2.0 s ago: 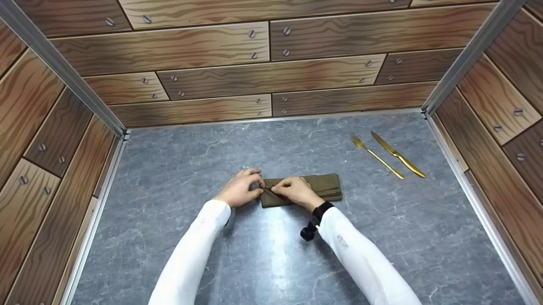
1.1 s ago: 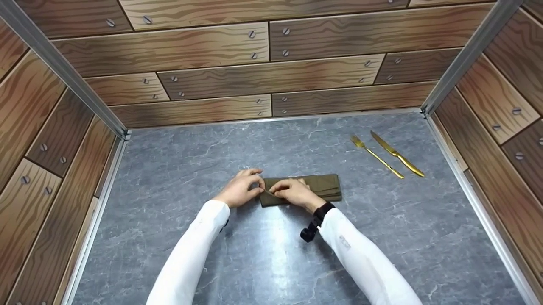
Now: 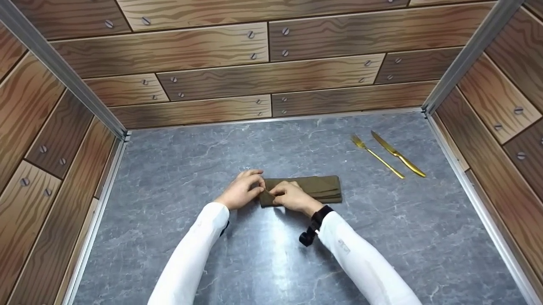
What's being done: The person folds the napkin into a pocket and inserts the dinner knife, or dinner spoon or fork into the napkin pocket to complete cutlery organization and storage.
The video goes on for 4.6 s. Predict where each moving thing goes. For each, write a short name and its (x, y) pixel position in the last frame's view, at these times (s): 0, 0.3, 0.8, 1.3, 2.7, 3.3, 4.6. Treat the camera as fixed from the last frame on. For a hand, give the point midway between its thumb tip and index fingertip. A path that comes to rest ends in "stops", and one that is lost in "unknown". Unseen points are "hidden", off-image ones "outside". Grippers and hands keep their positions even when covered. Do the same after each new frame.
olive green cloth napkin: (304, 188) (304, 188) (304, 188) (296, 191) (300, 190) (301, 191) (294, 182)
left hand: (272, 192) (273, 191) (274, 191) (283, 185) (295, 188) (286, 183) (272, 183)
right hand: (279, 201) (277, 203) (281, 194) (307, 182) (318, 193) (326, 180) (334, 178)

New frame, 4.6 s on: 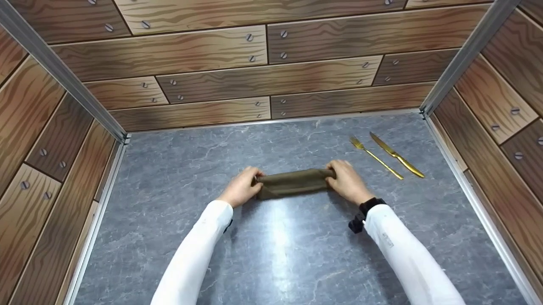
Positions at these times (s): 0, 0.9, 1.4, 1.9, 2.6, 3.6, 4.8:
olive green cloth napkin: (294, 183) (293, 187) (294, 188) (294, 188) (294, 188) (294, 199) (292, 197)
left hand: (272, 184) (274, 198) (283, 191) (283, 191) (274, 199) (296, 239) (301, 235)
right hand: (333, 179) (326, 188) (317, 194) (317, 194) (326, 199) (312, 181) (331, 171)

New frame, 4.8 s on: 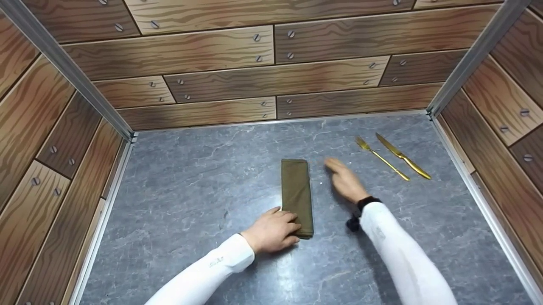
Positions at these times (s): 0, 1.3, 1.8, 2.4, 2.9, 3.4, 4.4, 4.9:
gold fork: (381, 158) (378, 160) (362, 171) (355, 176) (352, 176) (342, 166) (311, 175) (308, 165)
left hand: (307, 235) (348, 204) (348, 202) (345, 206) (344, 205) (344, 201) (321, 202) (312, 234)
right hand: (336, 172) (381, 171) (367, 184) (359, 180) (355, 177) (344, 167) (316, 167) (315, 158)

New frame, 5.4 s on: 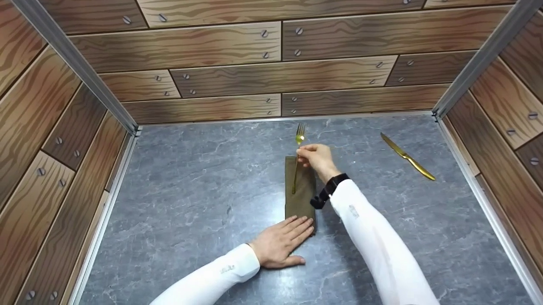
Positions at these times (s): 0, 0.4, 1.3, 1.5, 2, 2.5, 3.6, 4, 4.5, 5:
gold fork: (297, 159) (291, 173) (292, 186) stops
gold dinner knife: (407, 157) (407, 157) (407, 157) (407, 157) (407, 157) (407, 157) (409, 158) (408, 158) (376, 163) (365, 172)
right hand: (305, 155) (298, 173) (299, 189) (301, 190) (302, 190) (306, 180) (419, 173) (417, 174) (388, 178) (378, 184)

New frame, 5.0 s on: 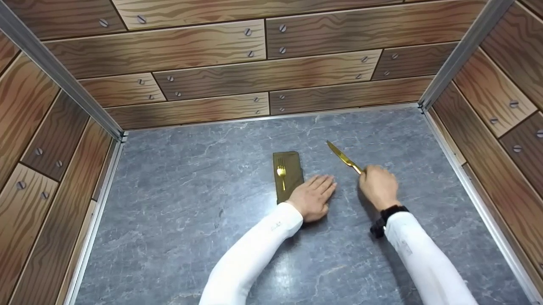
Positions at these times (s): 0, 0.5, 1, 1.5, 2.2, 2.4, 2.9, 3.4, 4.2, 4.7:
gold dinner knife: (355, 167) (353, 166) (351, 165) (338, 154) (316, 157) (313, 157) (308, 165) (309, 153) (294, 151) (292, 166)
left hand: (339, 197) (339, 197) (338, 197) (331, 180) (326, 185) (323, 188) (318, 194) (311, 221) unknown
right hand: (369, 178) (360, 171) (356, 169) (345, 161) (323, 161) (320, 162) (316, 168) (315, 157) (302, 156) (300, 171)

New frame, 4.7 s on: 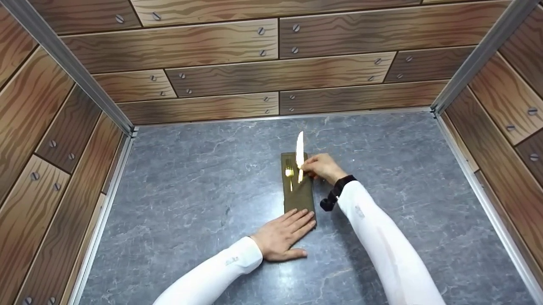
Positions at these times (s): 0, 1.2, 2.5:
gold dinner knife: (300, 167) (302, 180) (304, 167)
right hand: (308, 172) (313, 189) (316, 182)

